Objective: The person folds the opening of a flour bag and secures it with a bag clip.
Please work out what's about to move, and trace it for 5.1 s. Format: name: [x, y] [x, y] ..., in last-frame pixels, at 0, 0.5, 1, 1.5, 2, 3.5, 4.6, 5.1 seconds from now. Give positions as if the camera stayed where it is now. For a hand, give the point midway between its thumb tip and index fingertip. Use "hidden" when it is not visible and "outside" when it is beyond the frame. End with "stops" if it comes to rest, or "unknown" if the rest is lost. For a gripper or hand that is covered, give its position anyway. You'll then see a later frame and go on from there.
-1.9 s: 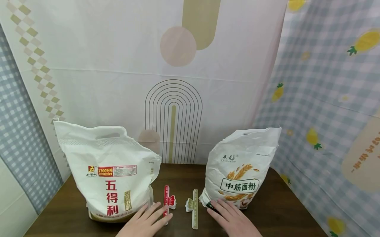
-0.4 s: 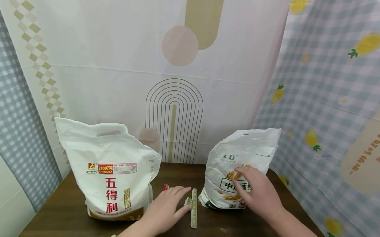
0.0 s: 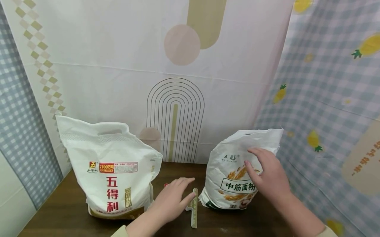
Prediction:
left hand: [198, 185] [206, 174] [214, 162] [216, 160] [215, 160] [222, 159] stops
right hand: [248, 156] [252, 136] [249, 133] [247, 134] [249, 137] [254, 136] [244, 147] [247, 144]

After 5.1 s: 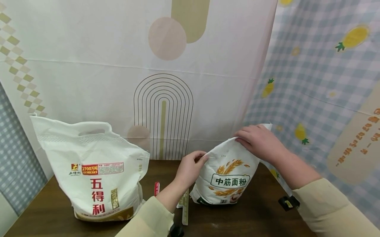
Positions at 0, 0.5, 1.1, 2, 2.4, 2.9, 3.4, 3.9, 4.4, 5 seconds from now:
left hand: [210, 156] [210, 156] [208, 158] [185, 191] [182, 199] [184, 201] [185, 199] stops

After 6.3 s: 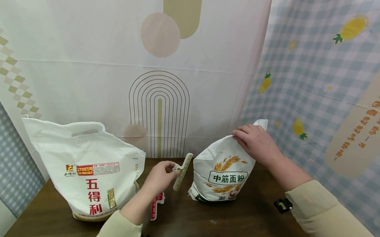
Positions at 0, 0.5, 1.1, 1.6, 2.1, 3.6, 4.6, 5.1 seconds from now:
olive green bag clip: [182, 172] [184, 165] [190, 162] [195, 159] [200, 158] [205, 154] stops
left hand: [180, 169] [181, 163] [187, 160] [194, 157] [198, 157] [203, 152] [201, 152] [205, 153]

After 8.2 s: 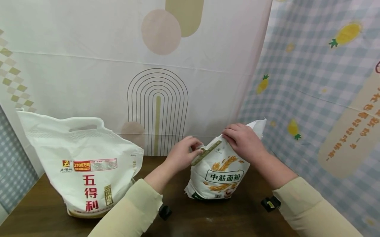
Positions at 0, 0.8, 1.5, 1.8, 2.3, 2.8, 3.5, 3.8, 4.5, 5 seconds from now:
left hand: [204, 149] [206, 150] [206, 148] [207, 148] [207, 146] [206, 145] [200, 147] [195, 152] [177, 176] [158, 190]
right hand: [223, 136] [225, 136] [227, 137] [226, 137] [226, 138] [226, 136] [227, 131] [227, 137] [206, 181] [193, 202]

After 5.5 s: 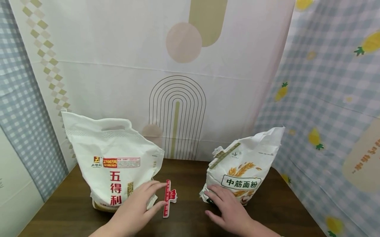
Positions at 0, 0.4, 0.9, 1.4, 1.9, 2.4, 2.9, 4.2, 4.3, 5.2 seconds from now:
left hand: [169, 192] [147, 167] [123, 135] [121, 122] [125, 125] [121, 125] [122, 126] [126, 143] stops
right hand: [205, 201] [193, 187] [178, 175] [166, 163] [154, 159] [154, 162] [153, 154] [152, 164] [153, 161] [153, 164]

